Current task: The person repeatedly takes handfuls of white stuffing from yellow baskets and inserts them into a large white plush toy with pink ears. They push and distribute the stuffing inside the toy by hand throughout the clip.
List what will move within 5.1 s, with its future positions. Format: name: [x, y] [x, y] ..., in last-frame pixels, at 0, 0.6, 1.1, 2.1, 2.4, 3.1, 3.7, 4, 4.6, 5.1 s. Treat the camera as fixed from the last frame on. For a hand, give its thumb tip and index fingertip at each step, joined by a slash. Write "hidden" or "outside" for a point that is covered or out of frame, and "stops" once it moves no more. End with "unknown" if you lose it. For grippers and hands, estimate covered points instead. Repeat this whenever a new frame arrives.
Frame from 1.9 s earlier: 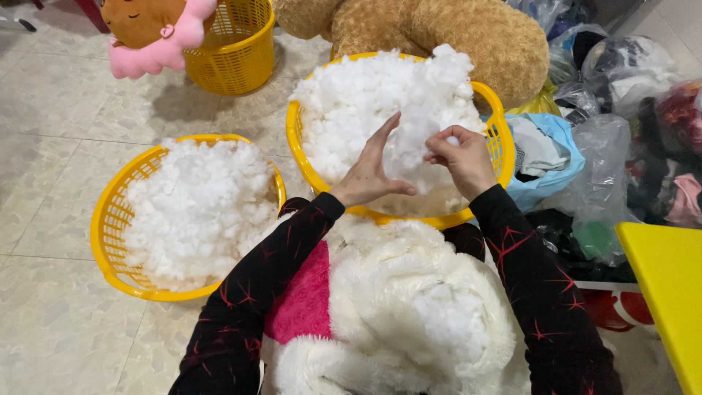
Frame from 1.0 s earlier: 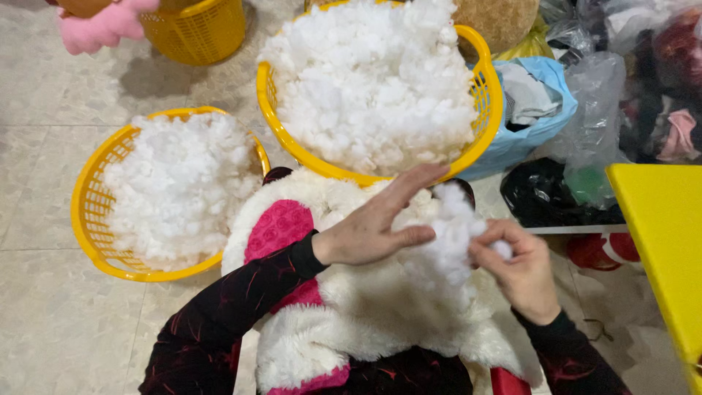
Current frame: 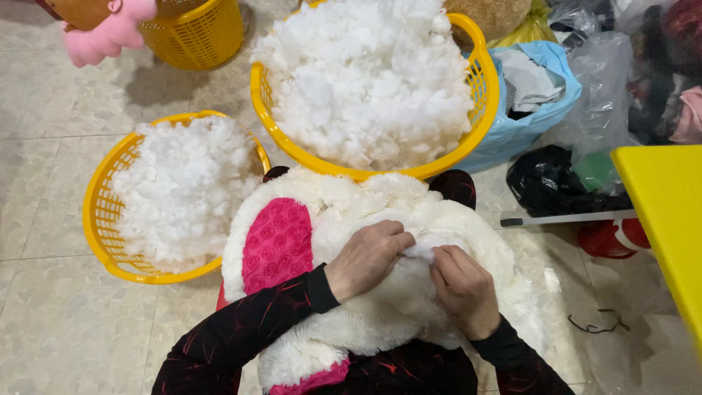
handful of white stuffing: [423, 252] [450, 260] [450, 263] [433, 270] [433, 262] [445, 266] [436, 262] [429, 264] [440, 270] [420, 273]
left hand: [399, 250]/[407, 246] [434, 291]/[436, 224] [422, 270]/[423, 268] [429, 285]/[440, 257] [395, 263]/[401, 261] [419, 270]/[430, 264] [389, 274]/[414, 218] [408, 278]/[406, 276] [391, 281]/[417, 260] [404, 325]/[399, 265]
right hand: [433, 259]/[433, 250] [464, 269]/[469, 234] [468, 265]/[471, 259] [434, 282]/[436, 255] [462, 269]/[459, 259] [465, 264]/[464, 257] [456, 298]/[462, 245] [444, 292]/[436, 267] [481, 270]/[482, 254] [416, 292]/[435, 267]

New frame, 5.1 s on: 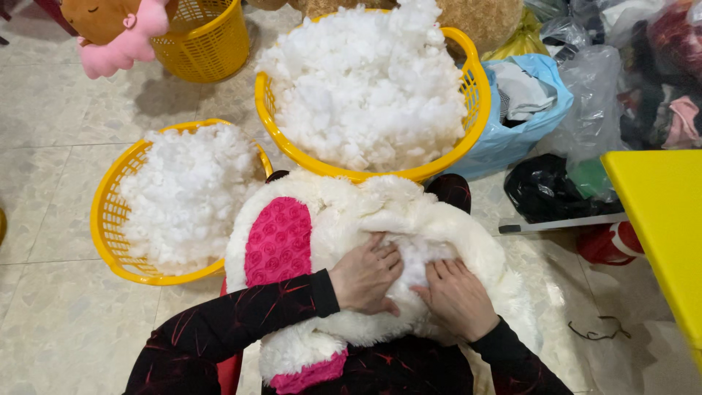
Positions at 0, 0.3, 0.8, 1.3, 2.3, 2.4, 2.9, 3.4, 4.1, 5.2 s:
white plush toy with pink ears: [373, 274] [369, 271] [370, 266] [368, 265] [369, 259] [369, 259] [369, 259] [369, 259] [369, 259] [373, 265]
handful of white stuffing: hidden hidden hidden hidden [397, 124] [386, 118] [418, 157] [436, 247] [460, 258] [440, 252]
left hand: [399, 317]/[394, 259] [384, 312]/[363, 298] [378, 295]/[381, 281] [380, 279]/[386, 259] [376, 122]/[390, 104] [361, 110]/[370, 91] [413, 158]/[425, 140] [413, 245]/[431, 227] [452, 277]/[463, 257] [414, 267]/[414, 259]
right hand: [411, 285]/[429, 262] [413, 287]/[450, 302] [409, 298]/[402, 262] [432, 282]/[434, 245] [410, 130]/[407, 120] [419, 130]/[413, 124] [432, 189]/[424, 138] [444, 256]/[440, 245] [459, 265]/[457, 247] [419, 308]/[434, 273]

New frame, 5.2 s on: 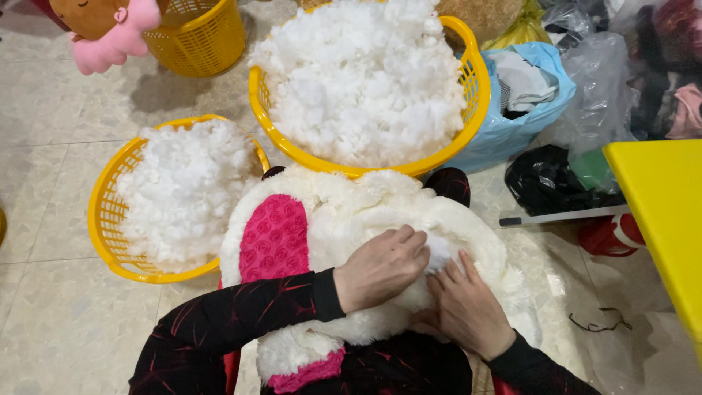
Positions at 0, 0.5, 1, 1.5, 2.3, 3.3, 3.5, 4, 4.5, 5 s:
handful of white stuffing: [437, 255] [437, 258] [424, 258] [420, 248] hidden hidden hidden hidden hidden hidden
handful of white stuffing: hidden hidden hidden hidden [390, 107] [428, 245] [430, 246] [429, 250] stops
left hand: [409, 271]/[410, 263] [424, 295]/[401, 269] [409, 299]/[390, 285] [404, 150]/[435, 129] [379, 103]/[384, 88] [413, 233]/[423, 219] [406, 255]/[429, 208] [403, 264]/[405, 259] [399, 260]/[414, 235] [397, 265]/[400, 256]
right hand: [416, 312]/[431, 275] [461, 294]/[448, 263] [436, 268]/[452, 257] [433, 274]/[432, 253] [407, 138]/[412, 134] [428, 286]/[435, 233] [445, 275]/[442, 236] [442, 272]/[439, 254] [463, 268]/[457, 254] [459, 265]/[456, 255]

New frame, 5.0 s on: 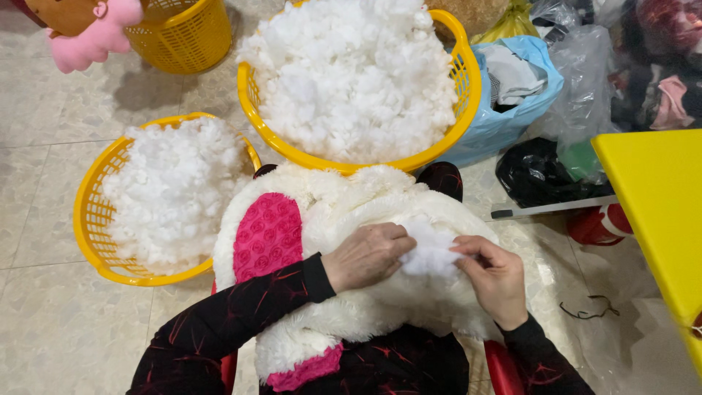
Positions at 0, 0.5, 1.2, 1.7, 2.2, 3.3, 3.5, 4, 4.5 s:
white plush toy with pink ears: [360, 266] [360, 268] [360, 269] [358, 271] [358, 271] [351, 275] [344, 276] [350, 276] [351, 278]
left hand: [398, 261]/[401, 252] [397, 255]/[406, 219] [386, 254]/[405, 230] [406, 259]/[407, 245] [386, 262]/[390, 241] [360, 275]/[368, 263] [359, 262]/[362, 254] [360, 246]/[358, 241] [329, 280]/[328, 283]
right hand: [459, 260]/[456, 250] [443, 271]/[440, 232] [464, 249]/[466, 231] [453, 259]/[447, 247] [451, 255]/[448, 237] [367, 268]/[355, 255] [351, 272]/[337, 262] [396, 267]/[378, 254] [449, 289]/[423, 273]

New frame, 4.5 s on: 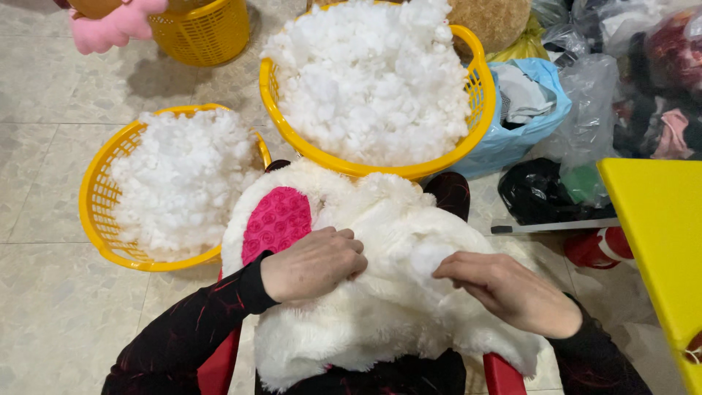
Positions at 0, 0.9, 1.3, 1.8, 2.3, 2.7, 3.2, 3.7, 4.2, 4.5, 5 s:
white plush toy with pink ears: [364, 274] [366, 267] [365, 266] [367, 266] [370, 264] [375, 260] stops
handful of white stuffing: hidden hidden hidden hidden hidden hidden [365, 115] [397, 71] [396, 102] [397, 104] [399, 121]
left hand: [344, 274]/[343, 277] [386, 280]/[403, 217] [400, 247]/[406, 217] [412, 275]/[398, 258] [417, 222]/[400, 201] [371, 154]/[363, 150] [350, 125]/[337, 99] [400, 111]/[393, 51] [384, 98]/[387, 91] [352, 95]/[346, 89] [390, 121]/[393, 109]
right hand: [462, 292]/[437, 274] [442, 265]/[453, 256] [452, 264]/[448, 246] [513, 245]/[481, 215] [459, 232]/[453, 205] [394, 151]/[397, 110] [389, 108]/[386, 107] [410, 85]/[409, 80] [406, 112]/[403, 92] [440, 101]/[442, 87] [409, 114]/[407, 103]

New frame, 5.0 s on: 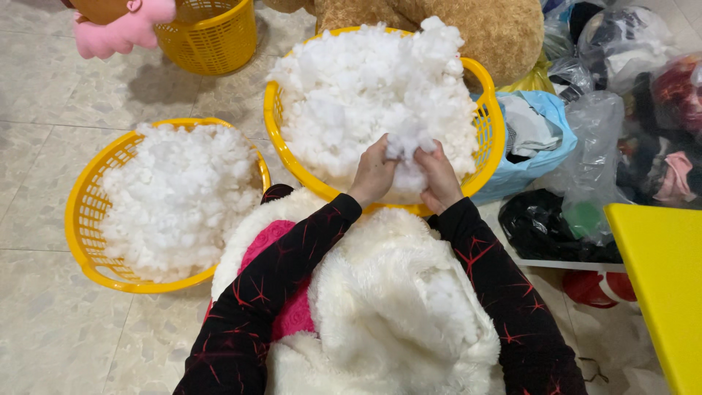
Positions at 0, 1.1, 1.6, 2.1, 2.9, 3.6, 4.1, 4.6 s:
white plush toy with pink ears: [373, 305] [373, 305] [373, 315] [377, 322] [375, 326] [371, 317] [375, 322] [369, 328]
handful of white stuffing: [407, 157] [461, 283] [442, 317] [431, 321] [445, 299] [430, 313] [442, 315] [446, 324]
left hand: [398, 156]/[401, 144] [450, 303]/[463, 242] [422, 319]/[429, 311] [398, 327]/[399, 317] [439, 326]/[456, 256] [402, 325]/[398, 323] [415, 338]/[413, 315] [424, 341]/[450, 302]
right hand: [417, 150]/[416, 138] [482, 322]/[476, 281] [460, 338]/[453, 311] [467, 372]/[450, 317] [452, 307]/[462, 275] [455, 360]/[455, 344] [482, 362]/[468, 323] [454, 346]/[466, 320]

